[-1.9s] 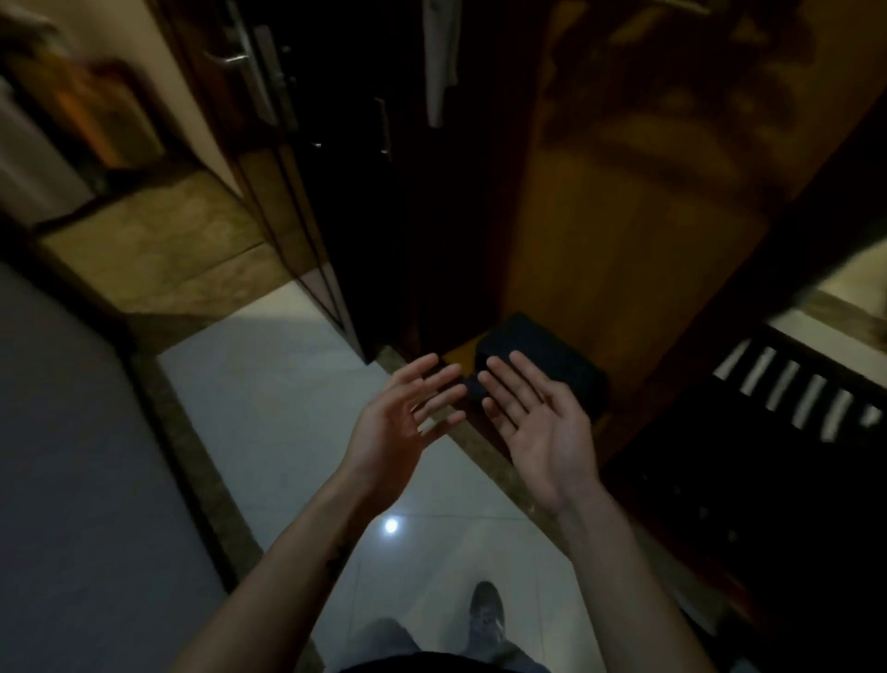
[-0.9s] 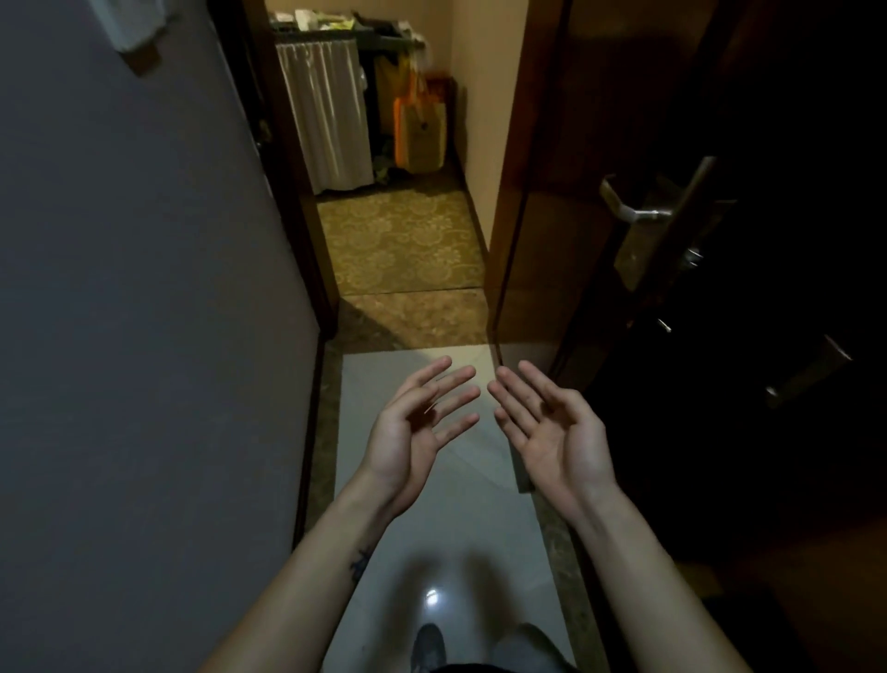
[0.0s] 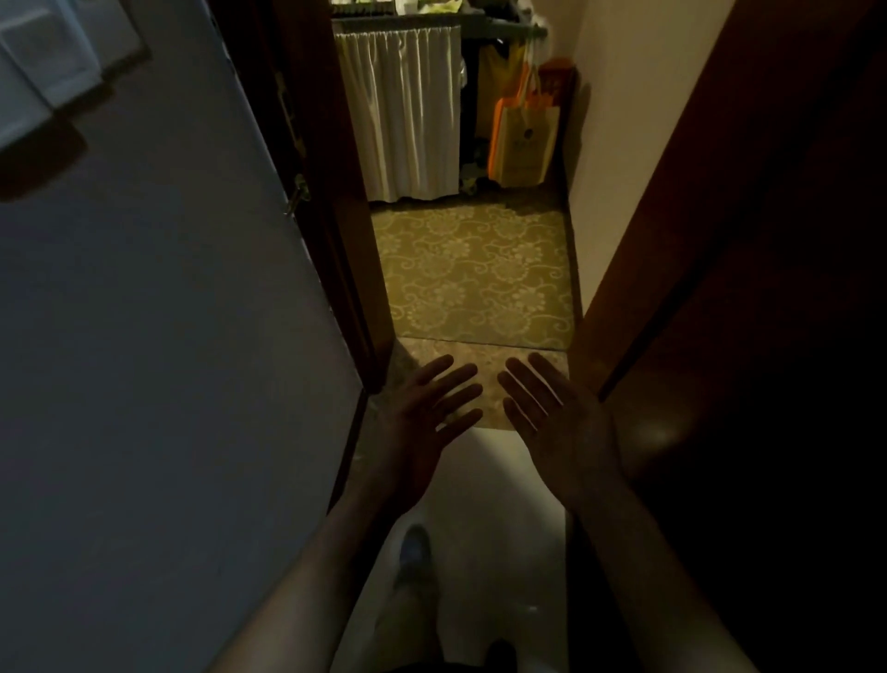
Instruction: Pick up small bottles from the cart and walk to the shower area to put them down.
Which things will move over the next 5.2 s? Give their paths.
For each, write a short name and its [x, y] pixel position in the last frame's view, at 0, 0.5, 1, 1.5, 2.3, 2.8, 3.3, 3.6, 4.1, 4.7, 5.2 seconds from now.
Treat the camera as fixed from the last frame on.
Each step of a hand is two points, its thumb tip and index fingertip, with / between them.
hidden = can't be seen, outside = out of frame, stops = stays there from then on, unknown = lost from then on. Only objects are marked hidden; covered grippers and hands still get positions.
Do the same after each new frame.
left hand: [431, 371]/[448, 350] [409, 191]/[422, 184] [444, 117]/[451, 116] [463, 55]/[468, 54] outside outside outside outside outside outside outside/[361, 7]
right hand: [553, 366]/[522, 348] [488, 184]/[472, 178] [500, 116]/[488, 115] [508, 55]/[496, 56] outside outside outside outside outside outside outside

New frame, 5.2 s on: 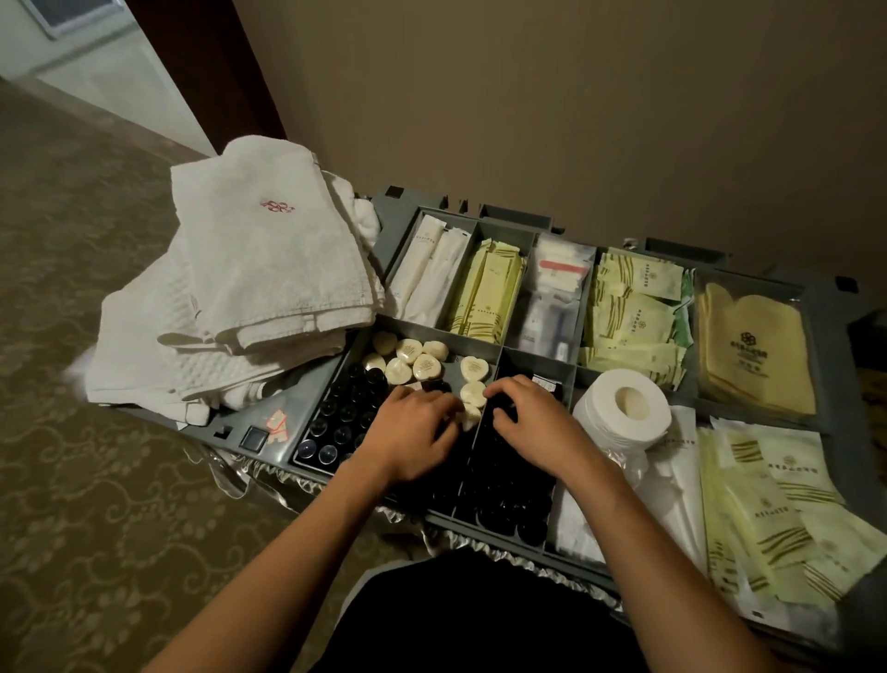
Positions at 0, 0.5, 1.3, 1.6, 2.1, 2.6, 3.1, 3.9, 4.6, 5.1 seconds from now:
small dark bottle with white label: hidden hidden [410, 382] [401, 389] [402, 397] [398, 385] [354, 403] outside hidden hidden
small dark bottle with cream label: hidden hidden hidden hidden [440, 426] [450, 411] [449, 403] outside hidden hidden
left hand: [455, 417]/[453, 418] [450, 416]/[443, 426] [408, 395]/[404, 377] [398, 401]/[395, 384] [397, 408]/[393, 389] [398, 403]/[396, 379] [363, 404]/[374, 391] outside unknown
right hand: [492, 409]/[481, 395] [506, 400]/[495, 398] [455, 384]/[451, 363] [435, 426]/[430, 405] [447, 424]/[443, 389] [491, 397]/[503, 368] [442, 361]/[427, 356] [248, 672]/[189, 657] unknown

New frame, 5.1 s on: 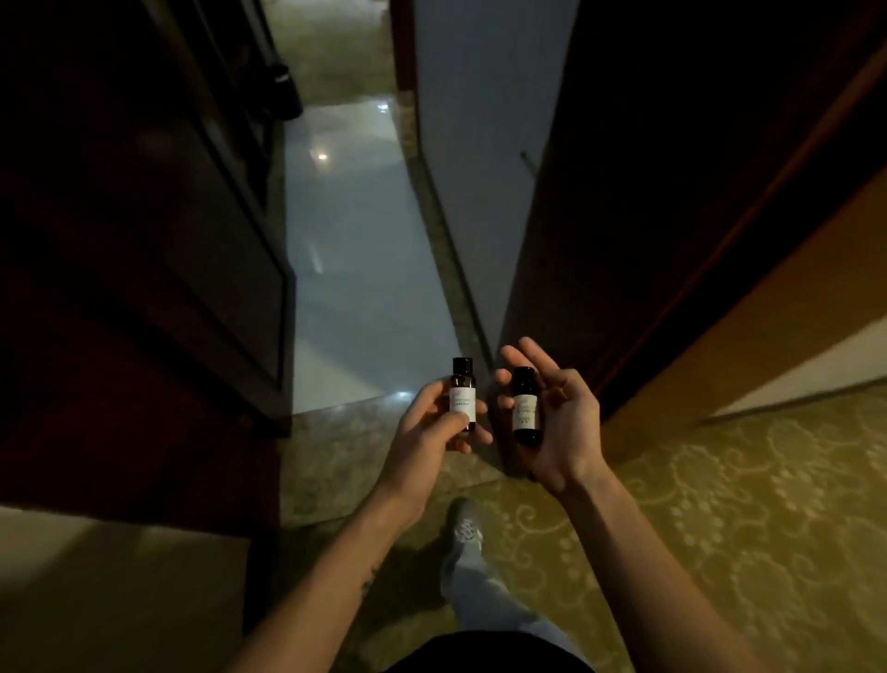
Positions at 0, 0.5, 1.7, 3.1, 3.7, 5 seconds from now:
small dark bottle with white label: [463, 398] [373, 232] [280, 21] outside outside outside
small dark bottle with cream label: [525, 408] [419, 220] [309, 24] outside outside outside
left hand: [467, 411]/[470, 385] [372, 231]/[371, 217] [279, 13]/[280, 15] outside outside outside
right hand: [539, 373]/[516, 345] [420, 193]/[400, 171] [308, 4]/outside outside outside outside

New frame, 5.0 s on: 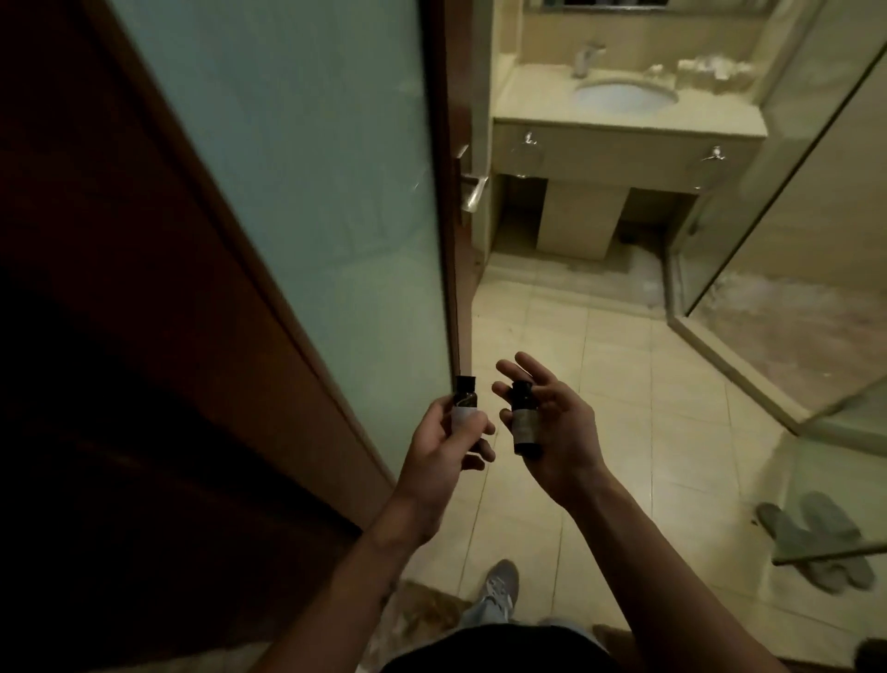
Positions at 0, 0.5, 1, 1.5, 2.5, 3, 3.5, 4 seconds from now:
small dark bottle with white label: [464, 415] [598, 276] [695, 175] [817, 157] outside outside outside outside
small dark bottle with cream label: [524, 419] [647, 295] [741, 200] [857, 182] outside outside outside outside
left hand: [477, 414]/[483, 407] [608, 266]/[610, 265] [698, 174]/[703, 175] [823, 155]/[828, 156] outside outside outside outside
right hand: [529, 395]/[511, 358] [661, 270]/[653, 247] [751, 182]/[746, 169] [883, 162]/[874, 152] outside outside outside outside

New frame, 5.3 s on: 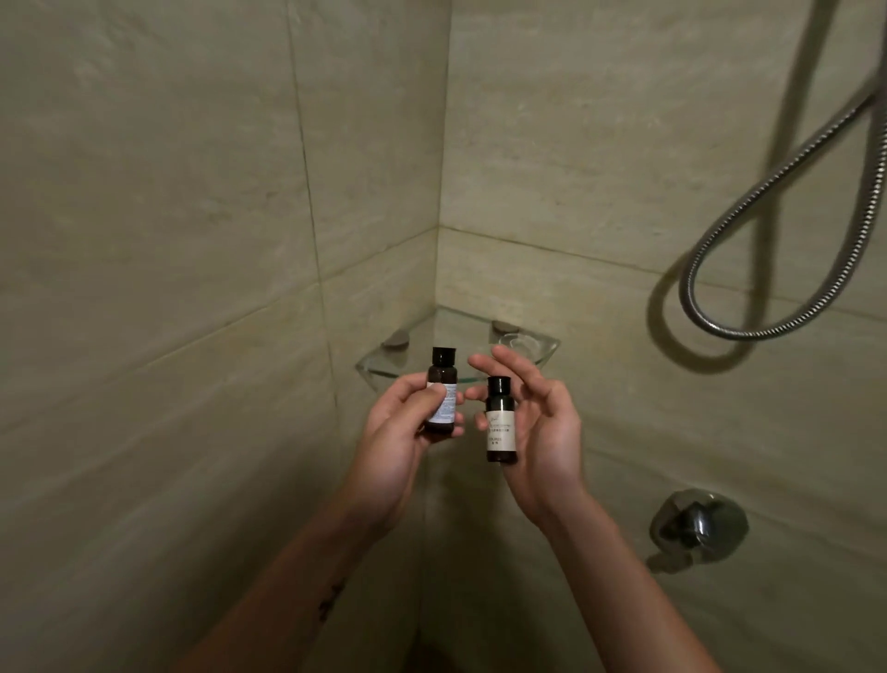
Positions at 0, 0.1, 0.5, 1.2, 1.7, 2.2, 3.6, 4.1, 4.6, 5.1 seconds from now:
small dark bottle with white label: [441, 394] [450, 361] [464, 297] [444, 309] [443, 315] stops
small dark bottle with cream label: [500, 420] [505, 384] [502, 315] [479, 313] stops
left hand: [439, 384]/[451, 382] [445, 356]/[457, 356] [466, 297]/[462, 290] [450, 311]/[445, 296] [445, 324]/[444, 294] [441, 330]/[443, 299] [440, 328]/[447, 296] [442, 328]/[448, 297] [445, 336]/[448, 300] [444, 337]/[448, 296]
right hand: [525, 373]/[488, 349] [526, 345]/[491, 322] [504, 306]/[486, 264] [481, 313]/[474, 264] [485, 319]/[470, 282] [476, 327]/[479, 289] [471, 336]/[473, 292] stops

